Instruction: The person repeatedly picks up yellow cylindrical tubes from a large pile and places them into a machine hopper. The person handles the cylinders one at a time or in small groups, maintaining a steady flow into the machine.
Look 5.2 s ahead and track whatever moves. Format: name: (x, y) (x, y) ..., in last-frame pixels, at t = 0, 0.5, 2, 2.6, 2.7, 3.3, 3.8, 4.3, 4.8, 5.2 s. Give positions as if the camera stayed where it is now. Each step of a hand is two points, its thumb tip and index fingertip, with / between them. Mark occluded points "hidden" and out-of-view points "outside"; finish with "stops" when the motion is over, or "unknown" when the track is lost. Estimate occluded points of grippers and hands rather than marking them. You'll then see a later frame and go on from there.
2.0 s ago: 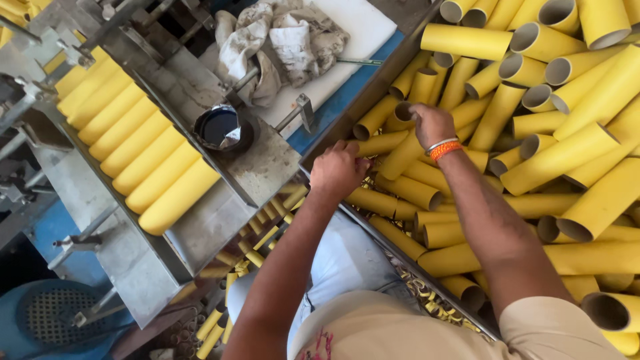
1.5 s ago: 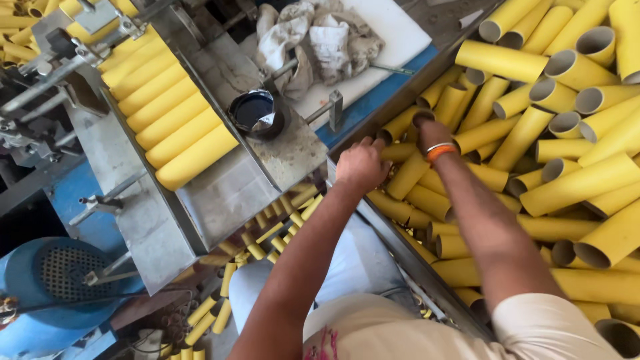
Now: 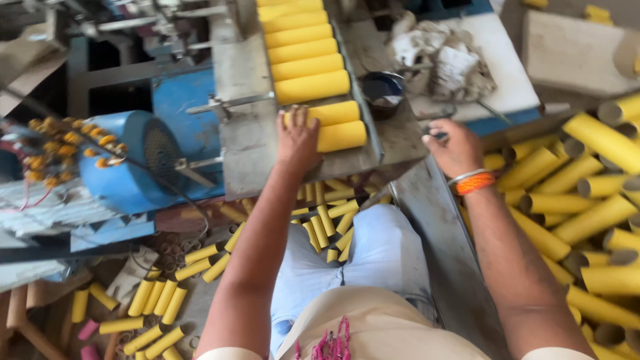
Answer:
pair of yellow cardboard tubes: (325, 125) (314, 80) stops
pair of yellow cardboard tubes: hidden (492, 185) (531, 163) (413, 126) (371, 121) (326, 118) (325, 92) stops
yellow cardboard tube: hidden hidden hidden hidden hidden hidden hidden hidden (462, 226) (489, 229)
yellow cardboard tube: hidden hidden hidden hidden hidden hidden hidden hidden (500, 253) (547, 235)
left hand: (321, 157)/(316, 120) (469, 181)/(478, 163) (469, 181)/(461, 174) (430, 168)/(430, 123) (397, 154)/(391, 112) (324, 143)/(319, 111) (470, 195)/(475, 175) (456, 193)/(451, 181) (462, 194)/(460, 183) (496, 223)/(502, 183)
right hand: (425, 139)/(432, 126) (477, 193)/(490, 184) (550, 180)/(568, 168) (458, 120)/(473, 95) (414, 108)/(425, 84) (464, 135)/(475, 120) (455, 207)/(452, 195) (455, 218)/(446, 211) (502, 263)/(489, 258) (554, 211)/(549, 212)

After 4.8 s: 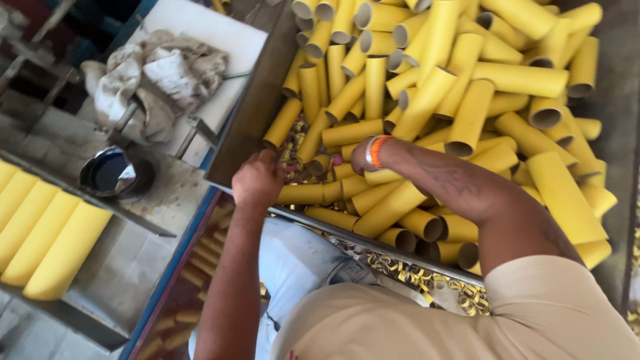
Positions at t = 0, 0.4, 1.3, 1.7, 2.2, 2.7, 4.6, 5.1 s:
yellow cardboard tube: (300, 194) (295, 201) (103, 231) (85, 232) outside stops
yellow cardboard tube: (358, 168) (334, 156) (166, 216) (162, 231) (103, 262) outside stops
yellow cardboard tube: hidden hidden hidden hidden hidden (296, 199) (98, 255) (88, 212)
pair of yellow cardboard tubes: hidden hidden hidden hidden hidden (418, 99) (273, 125) (138, 230)
left hand: (281, 166)/(272, 158) (302, 184)/(280, 145) (126, 235)/(93, 210) (86, 253)/(67, 234) (142, 249)/(91, 227) (320, 197)/(328, 170) (60, 304)/(52, 287) (38, 248)/(40, 234)
right hand: (369, 170)/(360, 174) (332, 129)/(331, 132) (158, 195)/(142, 200) (153, 206)/(135, 209) (267, 185)/(257, 171) (405, 104)/(414, 69) (310, 91)/(303, 68) (129, 200)/(115, 187)

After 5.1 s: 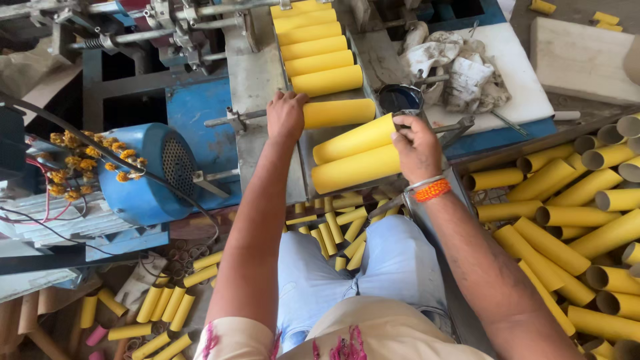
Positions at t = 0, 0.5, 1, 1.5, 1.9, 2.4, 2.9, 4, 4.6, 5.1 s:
yellow cardboard tube: (335, 113) (321, 71) stops
pair of yellow cardboard tubes: (358, 154) (334, 141) (333, 127) (323, 90) stops
pair of yellow cardboard tubes: hidden hidden hidden (468, 223) (538, 220) (442, 137) (352, 131) (315, 111) stops
pair of yellow cardboard tubes: hidden hidden hidden hidden hidden hidden hidden (472, 209) (516, 197) (339, 157)
left hand: (298, 106)/(306, 99) (336, 170)/(335, 131) (390, 164)/(389, 137) (491, 225)/(484, 209) (505, 224)/(504, 194) (402, 181)/(391, 129) (354, 162)/(343, 122) (470, 217)/(471, 192) (501, 230)/(509, 173) (360, 186)/(354, 141)
right hand: (393, 136)/(395, 121) (381, 128)/(383, 120) (542, 232)/(547, 226) (468, 214)/(471, 209) (566, 207)/(560, 195) (492, 108)/(501, 100) (374, 115)/(376, 105) (485, 207)/(479, 200) (552, 209)/(539, 195) (377, 148)/(370, 129)

